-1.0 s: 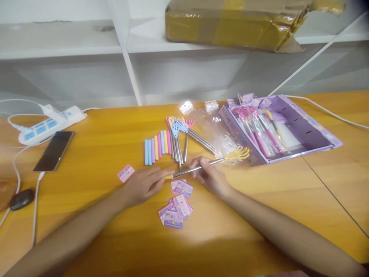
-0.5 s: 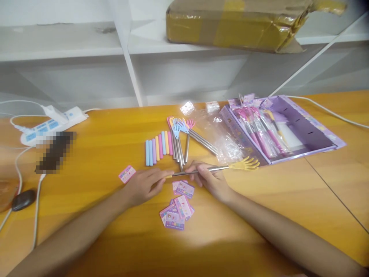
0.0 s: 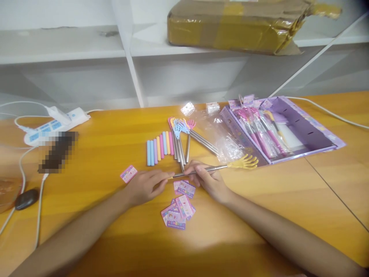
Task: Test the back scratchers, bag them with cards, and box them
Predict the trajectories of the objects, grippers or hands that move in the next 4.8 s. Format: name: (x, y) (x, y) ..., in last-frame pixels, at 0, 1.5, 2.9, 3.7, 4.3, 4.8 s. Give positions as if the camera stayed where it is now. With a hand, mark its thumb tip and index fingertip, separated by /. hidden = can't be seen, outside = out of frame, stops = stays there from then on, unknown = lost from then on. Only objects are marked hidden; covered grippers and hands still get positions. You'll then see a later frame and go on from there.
yellow-claw telescopic back scratcher: (217, 168) (195, 169) (187, 173) (185, 194) (192, 164) (202, 159)
yellow handle grip: (164, 178) (162, 177) (156, 176) (147, 199) (99, 172) (85, 164)
left hand: (164, 180)/(173, 175) (164, 179)/(170, 175) (164, 178)/(169, 174) (145, 190)/(137, 209) (99, 165)/(86, 182) (79, 154)/(73, 175)
right hand: (196, 166)/(184, 175) (208, 157)/(198, 168) (202, 165)/(188, 173) (208, 186)/(188, 192) (278, 142)/(273, 152) (326, 144)/(319, 150)

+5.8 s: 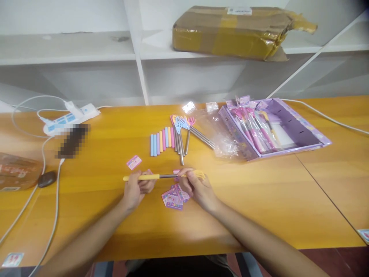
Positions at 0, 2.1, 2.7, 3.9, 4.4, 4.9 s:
yellow-claw telescopic back scratcher: (173, 176) (178, 145) (179, 157) (173, 164) (175, 147) (176, 148)
yellow handle grip: (142, 178) hidden (109, 158) (123, 165) (95, 160) (69, 155)
right hand: (189, 169)/(178, 174) (269, 135)/(269, 149) (237, 144)/(230, 161) (206, 156)/(208, 178) (264, 138)/(273, 152) (261, 139)/(266, 155)

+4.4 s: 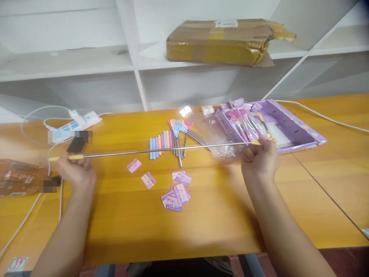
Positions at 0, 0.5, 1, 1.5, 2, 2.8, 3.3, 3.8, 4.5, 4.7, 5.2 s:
yellow-claw telescopic back scratcher: (173, 149) (173, 150) (176, 153) (176, 162) (173, 195) (182, 175) (155, 145) (155, 147) (157, 151) (171, 166) (187, 180)
yellow handle grip: (97, 163) (73, 159) (77, 160) (97, 167) (141, 192) (153, 177) (149, 164) (149, 167) (152, 171) (160, 185) (169, 194)
clear plastic sleeve bag: (206, 134) (206, 134) (206, 134) (206, 134) (206, 134) (206, 134) (204, 132) (207, 132) (164, 183) (165, 202) (165, 200)
right hand: (257, 138)/(266, 151) (254, 139)/(261, 155) (267, 139)/(260, 155) (239, 150)/(232, 167) (189, 191)/(192, 202) (199, 168)/(202, 184) (214, 145)/(223, 132) (219, 143)/(219, 134) (176, 204)/(170, 200) (189, 186)/(180, 184) (180, 178)/(174, 183)

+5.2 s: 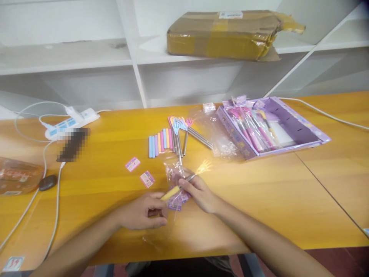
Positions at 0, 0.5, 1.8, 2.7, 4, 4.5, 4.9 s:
yellow-claw telescopic back scratcher: (187, 180) (220, 160) (171, 184) (147, 178) (135, 167) (140, 166) (139, 170)
yellow handle grip: (169, 195) (208, 185) (191, 190) (171, 187) (154, 190) (156, 188) (157, 189)
clear plastic sleeve bag: (164, 202) (135, 174) (145, 171) (132, 170) (131, 164) (139, 167) (134, 166)
left hand: (168, 225)/(162, 224) (140, 178)/(136, 186) (149, 176)/(146, 178) (138, 173)/(142, 176) (162, 192)/(165, 199) (163, 190)/(163, 193) (166, 195)/(165, 197)
right hand: (180, 179)/(174, 183) (231, 159)/(214, 174) (175, 189)/(174, 188) (175, 191)/(178, 194) (169, 217)/(167, 190) (174, 205)/(169, 207) (171, 201)/(171, 203)

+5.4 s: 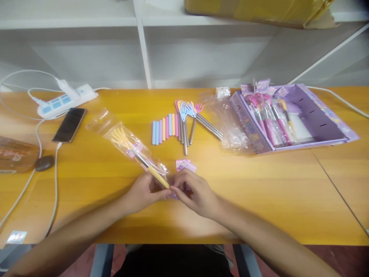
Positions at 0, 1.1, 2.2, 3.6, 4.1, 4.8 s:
yellow-claw telescopic back scratcher: (140, 158) (149, 153) (174, 203) (167, 217) (171, 215) (172, 216)
yellow handle grip: (159, 178) (162, 185) (171, 244) (170, 251) stops
clear plastic sleeve bag: (133, 151) (149, 155) (173, 208) (167, 217) (171, 217) (172, 217)
left hand: (174, 192)/(168, 191) (169, 204)/(168, 191) (151, 174)/(155, 167) (153, 165)/(157, 175) (163, 182)/(175, 172) (162, 185)/(173, 164)
right hand: (173, 189)/(177, 190) (178, 188)/(182, 197) (171, 207)/(175, 214) (190, 162)/(193, 164) (189, 167)/(193, 165) (190, 168)/(191, 167)

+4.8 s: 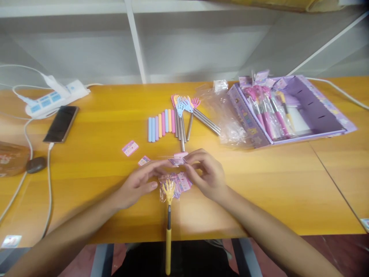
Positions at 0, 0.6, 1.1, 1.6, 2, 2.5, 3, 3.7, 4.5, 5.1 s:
yellow-claw telescopic back scratcher: (169, 215) (172, 216) (172, 217) (171, 218) (171, 219) (169, 216) (165, 220) (164, 223) (161, 229) (163, 194)
yellow handle grip: (168, 252) (170, 252) (170, 254) (170, 254) (170, 255) (169, 253) (163, 254) (163, 256) (162, 256) (188, 220)
clear plastic sleeve bag: (169, 216) (172, 217) (172, 219) (171, 220) (171, 220) (169, 219) (165, 221) (164, 223) (161, 228) (163, 194)
pink and purple label card: (178, 160) (174, 162) (174, 169) (171, 175) (170, 177) (167, 174) (165, 174) (162, 178) (155, 187) (129, 165)
left hand: (158, 184)/(169, 162) (151, 186)/(171, 164) (152, 183)/(170, 161) (151, 183)/(171, 161) (151, 180)/(172, 161) (164, 182)/(167, 163) (166, 181)/(168, 170) (165, 178)/(164, 173) (166, 194)/(165, 166) (147, 169)/(139, 160)
right hand: (187, 166)/(187, 164) (186, 165)/(182, 162) (185, 166)/(177, 164) (182, 174)/(172, 170) (180, 177)/(170, 171) (182, 178)/(170, 168) (180, 184)/(168, 175) (178, 191)/(163, 188) (184, 184)/(187, 192) (178, 209)/(176, 196)

